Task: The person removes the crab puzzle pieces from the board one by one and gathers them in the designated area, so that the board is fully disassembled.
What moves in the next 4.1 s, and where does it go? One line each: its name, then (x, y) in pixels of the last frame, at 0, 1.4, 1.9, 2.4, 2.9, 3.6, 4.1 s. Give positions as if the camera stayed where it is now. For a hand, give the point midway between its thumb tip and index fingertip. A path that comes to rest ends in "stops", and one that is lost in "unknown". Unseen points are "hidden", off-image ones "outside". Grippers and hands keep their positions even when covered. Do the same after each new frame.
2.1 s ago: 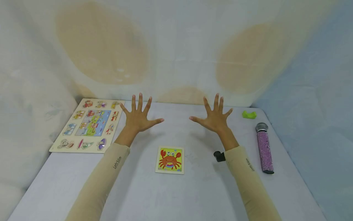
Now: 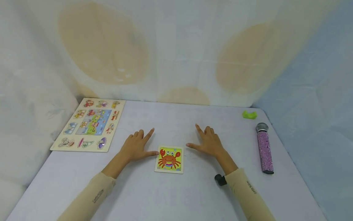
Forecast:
left hand: (157, 141) (162, 159) (162, 159) (161, 159) (162, 159) (162, 159) (162, 167)
right hand: (193, 135) (181, 147) (175, 151) (168, 154) (164, 154) (165, 151) (164, 151)

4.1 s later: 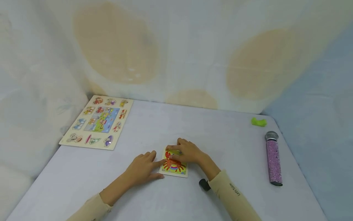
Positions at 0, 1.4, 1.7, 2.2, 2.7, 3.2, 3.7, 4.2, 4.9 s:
left hand: (166, 169) (168, 153) (168, 152) (168, 153) (166, 153) (165, 154) (166, 159) stops
right hand: (169, 153) (178, 154) (178, 154) (178, 153) (178, 153) (176, 155) (170, 156) (169, 155) (174, 152)

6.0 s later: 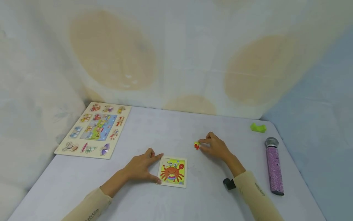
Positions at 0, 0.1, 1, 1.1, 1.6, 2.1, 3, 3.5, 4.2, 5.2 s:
left hand: (163, 168) (163, 167) (164, 169) (164, 169) (164, 170) (164, 170) (164, 170) (164, 170) (164, 170) (170, 163)
right hand: (200, 145) (199, 145) (176, 163) (176, 163) (176, 164) (175, 164) (170, 163) (170, 163) (171, 163) (183, 163)

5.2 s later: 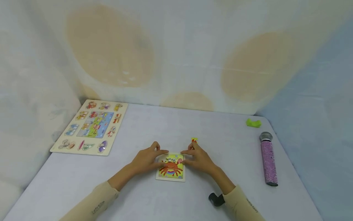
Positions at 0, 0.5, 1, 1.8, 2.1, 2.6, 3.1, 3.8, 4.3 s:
yellow puzzle piece with crab eyes: (172, 158) (172, 158) (173, 157) (171, 158) (171, 158) (171, 159) (177, 157) (203, 143) (205, 142)
left hand: (168, 159) (171, 159) (172, 157) (168, 158) (164, 160) (163, 166) stops
right hand: (181, 158) (181, 159) (182, 159) (181, 159) (175, 159) (173, 160) (180, 157) (206, 145) (208, 141)

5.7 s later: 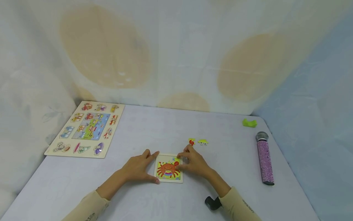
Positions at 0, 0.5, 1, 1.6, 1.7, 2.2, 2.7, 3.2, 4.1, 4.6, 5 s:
yellow puzzle piece with red claw and bubbles: (177, 163) (177, 162) (190, 158) (212, 151) (214, 150) (215, 143) stops
right hand: (176, 163) (176, 163) (190, 160) (212, 153) (214, 152) (216, 144) (195, 152) (171, 167) (162, 166) stops

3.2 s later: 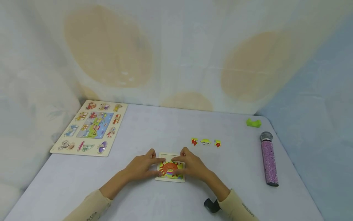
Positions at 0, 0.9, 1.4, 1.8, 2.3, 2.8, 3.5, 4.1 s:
right hand: (173, 167) (164, 165) (163, 165) (163, 165) (163, 164) (168, 162) (173, 166) (173, 166)

